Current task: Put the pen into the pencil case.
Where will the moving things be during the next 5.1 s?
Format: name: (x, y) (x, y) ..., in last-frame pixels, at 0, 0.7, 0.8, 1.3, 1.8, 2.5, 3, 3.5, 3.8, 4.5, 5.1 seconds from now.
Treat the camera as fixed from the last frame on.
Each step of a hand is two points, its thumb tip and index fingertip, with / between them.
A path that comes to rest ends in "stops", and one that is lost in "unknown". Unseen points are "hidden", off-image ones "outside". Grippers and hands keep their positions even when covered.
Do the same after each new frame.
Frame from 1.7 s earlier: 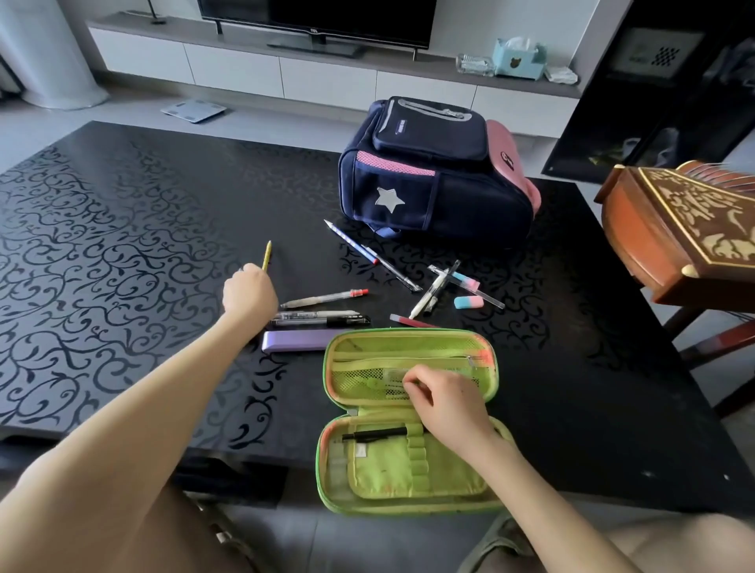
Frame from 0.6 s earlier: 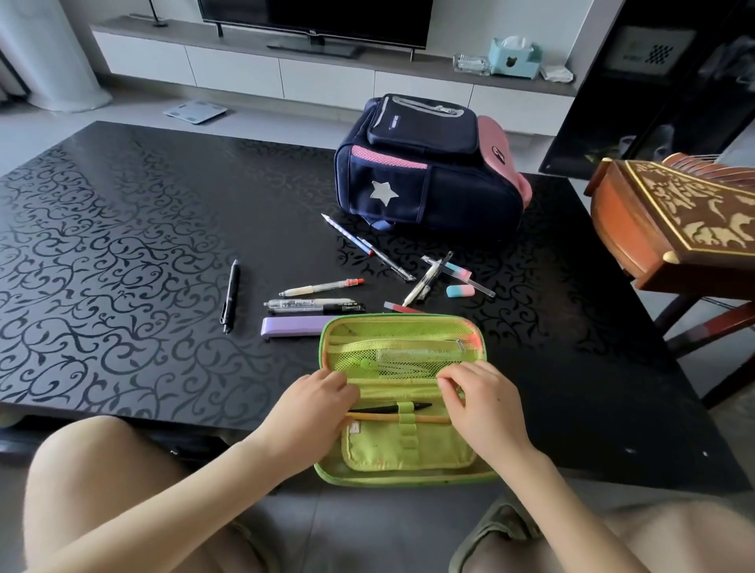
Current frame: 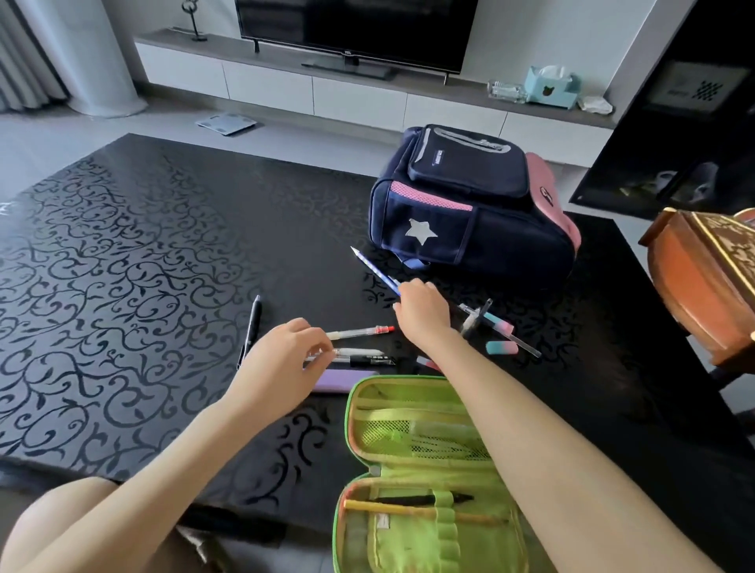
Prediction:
green pencil case: (427, 475) (427, 475) (427, 475) (443, 493) (442, 489) (443, 490) (443, 485) stops
blue dotted pencil: (380, 273) (337, 322) (372, 335) (367, 528) (405, 542) (411, 540) (424, 529) stops
clear gel pen with black cap: (504, 331) (504, 331) (504, 331) (504, 331) (504, 331) (504, 331) (517, 343) (479, 315) (421, 453) (392, 566) (434, 563)
left hand: (330, 347)/(331, 350) (347, 326)/(356, 336) (374, 353)/(380, 365) (342, 520)/(348, 522) (382, 506)/(379, 497) (376, 483)/(373, 482) (359, 367)/(363, 373) (366, 356)/(369, 351) (403, 459)/(406, 450) (372, 566)/(382, 560) outside/(428, 557)
right hand: (397, 298)/(402, 289) (348, 383)/(347, 394) (363, 418)/(366, 430) (501, 511)/(504, 483) (492, 527)/(495, 505) (484, 509)/(483, 505) (471, 331)/(470, 314) (494, 324)/(489, 320) (436, 451)/(432, 434) (490, 511)/(484, 500) (487, 490)/(481, 490)

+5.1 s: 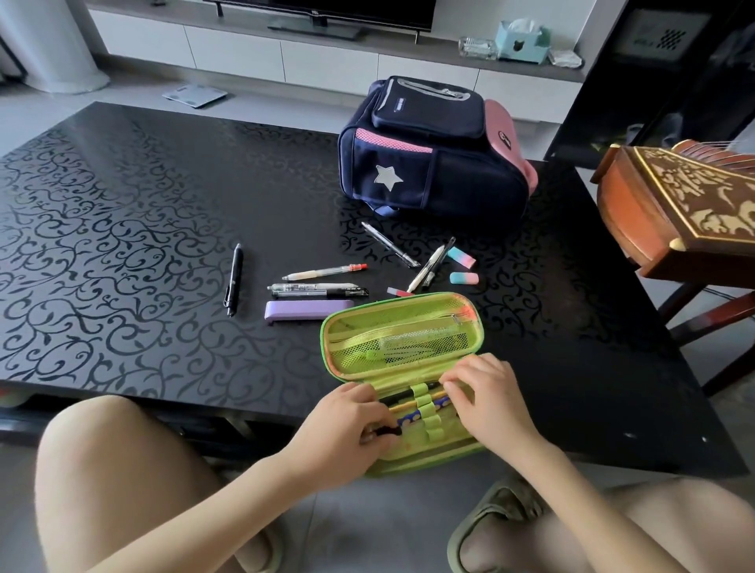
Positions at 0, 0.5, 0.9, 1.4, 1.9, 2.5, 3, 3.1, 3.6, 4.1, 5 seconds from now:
clear gel pen with black cap: (399, 430) (396, 414) (383, 408) (391, 409) stops
clear gel pen with black cap: (321, 293) (315, 291) (323, 267) (349, 323) (374, 428) (396, 431) (387, 422) stops
black retractable pen: (234, 279) (234, 279) (234, 279) (234, 279) (234, 279) (234, 279) (237, 275) (233, 272) (393, 403) (401, 443) (394, 439)
clear pen with black grip: (390, 245) (390, 245) (390, 245) (390, 245) (390, 245) (390, 245) (389, 242) (386, 241) (456, 269) (425, 395) (405, 420)
left hand: (396, 441)/(395, 431) (372, 413)/(383, 414) (367, 397)/(370, 391) (345, 342)/(353, 318) (340, 420)/(346, 422) (375, 401)/(374, 401) (240, 284)/(216, 284) (235, 279)/(216, 282) (365, 407)/(367, 402) (387, 447)/(377, 426) (302, 320)/(303, 295)
right hand: (446, 383)/(441, 384) (353, 284)/(356, 274) (368, 276)/(374, 282) (409, 368)/(408, 371) (472, 390)/(470, 397) (473, 350)/(469, 355) (397, 247)/(407, 246) (399, 246)/(404, 243) (458, 290)/(460, 285) (448, 402)/(443, 397) (406, 298)/(401, 299)

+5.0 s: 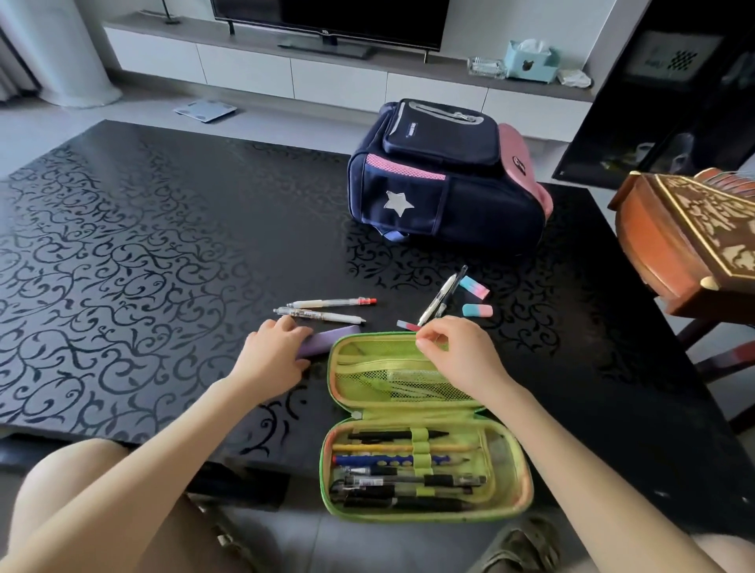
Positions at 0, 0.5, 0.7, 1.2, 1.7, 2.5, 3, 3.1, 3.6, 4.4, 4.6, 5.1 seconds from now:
slim purple box: (321, 341) (403, 312) (467, 325) (446, 365) (442, 368) (418, 355) (395, 355) (395, 355) (395, 355) hidden hidden hidden
pair of white pens, one with a red tip: (326, 310) (326, 310) (326, 310) (326, 310) (326, 310) (326, 310) (326, 310) (326, 310) (326, 310) (326, 310) (329, 310) (337, 294)
white pen and dark pen bunch: (442, 297) (442, 297) (442, 297) (442, 297) (442, 297) (442, 297) (442, 297) (442, 297) (442, 297) (433, 312) (426, 309) (432, 313)
left hand: (307, 356)/(309, 328) (368, 327)/(369, 298) (359, 362)/(356, 361) (354, 346)/(354, 351) (351, 340)/(352, 356) (388, 358)/(389, 355) (469, 361)/(459, 361) (458, 361)/(460, 356) (451, 357)/(463, 344) (343, 338)/(349, 335) (302, 334)/(312, 311) (317, 304)/(318, 291)
right hand: (418, 337)/(413, 337) (432, 306)/(424, 294) (491, 319)/(488, 309) (473, 356)/(472, 355) (471, 365)/(469, 361) (445, 345)/(455, 356) (494, 354)/(488, 358) (496, 355)/(487, 360) (498, 354)/(491, 364) (443, 296)/(429, 287) (434, 295)/(430, 294) (420, 341)/(440, 330)

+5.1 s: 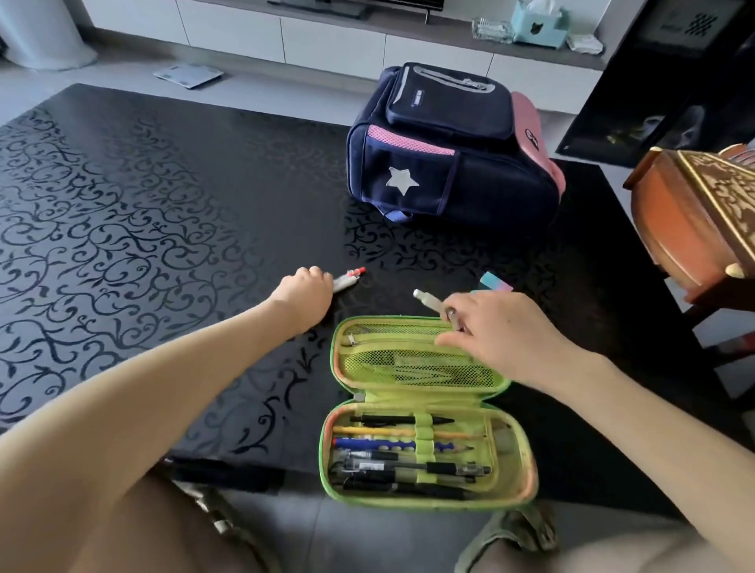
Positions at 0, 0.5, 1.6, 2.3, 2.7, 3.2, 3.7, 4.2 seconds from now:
green pencil case: (425, 410) (425, 410) (425, 410) (425, 410) (425, 410) (420, 418) (368, 367) (368, 365)
pair of white pens, one with a red tip: (337, 284) (307, 305) (435, 424) (410, 482) (366, 430) stops
white pen and dark pen bunch: (446, 311) (377, 441) hidden (360, 385) stops
pair of pink and blue erasers: (494, 285) (494, 285) (494, 285) (494, 285) (494, 285) (495, 305) (495, 331) (460, 371)
left hand: (316, 294)/(318, 281) (308, 313)/(294, 315) (428, 434)/(422, 422) (401, 492)/(402, 462) (414, 449)/(384, 423) (388, 331)/(380, 337) (322, 297)/(319, 297) (325, 294)/(318, 295)
right hand: (432, 341)/(453, 328) (365, 474)/(405, 449) (503, 392)/(490, 396) (500, 421)/(484, 414) (513, 339)/(515, 315) (488, 312)/(490, 302) (481, 336)/(484, 324) (460, 367)/(449, 353)

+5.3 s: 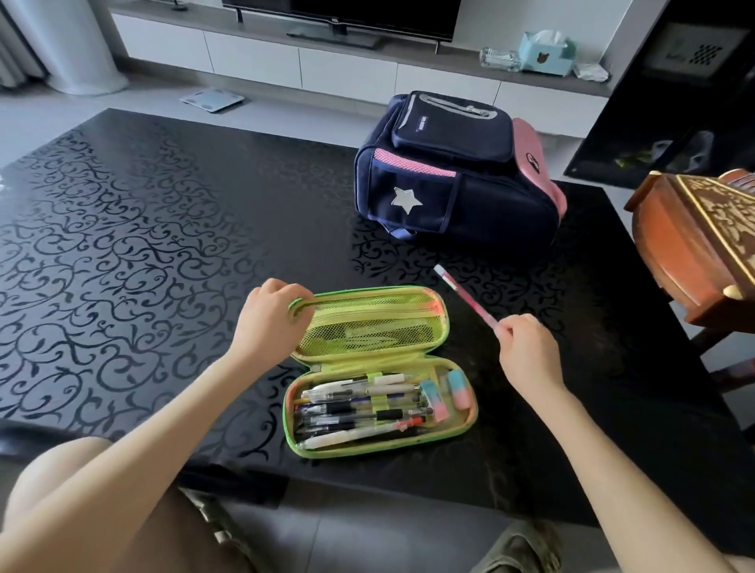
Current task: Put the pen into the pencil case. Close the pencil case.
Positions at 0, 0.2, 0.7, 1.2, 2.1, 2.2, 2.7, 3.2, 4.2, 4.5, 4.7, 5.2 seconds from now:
green pencil case: (375, 369) (374, 369) (377, 372) (388, 405) (405, 381) (407, 380) (406, 383) (395, 404) (393, 412) (399, 424) (402, 427) (440, 402)
thin red and pink tube: (470, 300) (394, 374) (358, 408) hidden hidden hidden hidden hidden hidden hidden hidden hidden
left hand: (308, 305)/(310, 294) (286, 311)/(277, 298) (337, 294)/(345, 285) (336, 461)/(350, 360) (345, 327)/(361, 330) (352, 329)/(368, 341) (313, 352)/(289, 368) (387, 444)/(378, 484) (386, 372)/(381, 362) (394, 383)/(393, 367) (396, 382)/(398, 368) (388, 321)/(396, 305)
right hand: (502, 324)/(499, 329) (448, 367)/(440, 375) (450, 368)/(441, 358) (440, 418)/(429, 382) (385, 425)/(401, 346) (388, 428)/(400, 345) (392, 426)/(400, 349) (384, 441)/(390, 368) (433, 472)/(444, 502) (497, 402)/(515, 410) (465, 379)/(455, 377) (453, 462)/(458, 374)

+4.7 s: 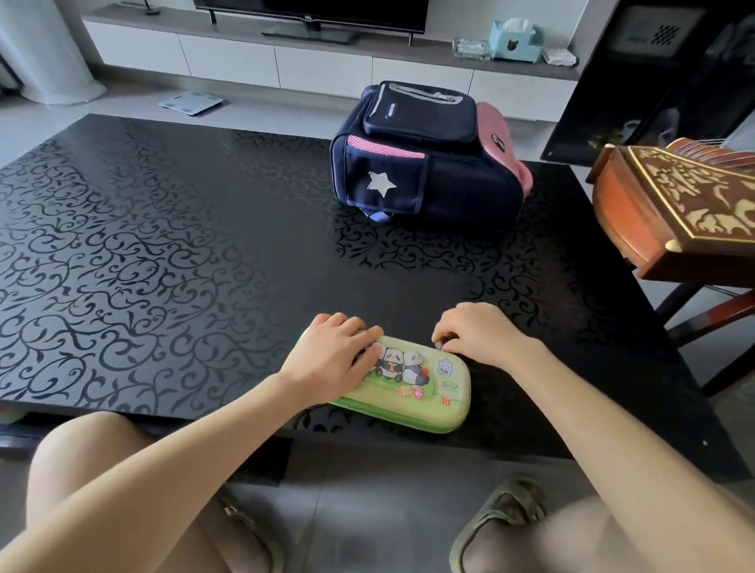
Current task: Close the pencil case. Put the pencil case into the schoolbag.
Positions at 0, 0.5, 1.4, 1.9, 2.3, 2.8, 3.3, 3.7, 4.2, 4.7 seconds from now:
green pencil case: (385, 380) (417, 354) (588, 289) (591, 288) (586, 299) (594, 299) stops
navy and pink schoolbag: (428, 156) (428, 156) (437, 152) (425, 167) (413, 226) (407, 242) (399, 292) stops
left hand: (377, 340)/(380, 332) (367, 288)/(374, 274) (466, 211)/(493, 171) (410, 224)/(428, 205) (341, 229)/(309, 262) (356, 248)/(343, 225) (371, 270)/(346, 206) (473, 284)/(453, 232) (459, 276)/(447, 237) (448, 233)/(421, 249)
right hand: (442, 339)/(433, 339) (431, 408)/(433, 331) (549, 323)/(601, 284) (552, 322)/(602, 284) (553, 320)/(597, 283) (473, 246)/(495, 232) (515, 240)/(508, 241) (527, 242)/(523, 242) (483, 328)/(490, 320) (466, 293)/(456, 298)

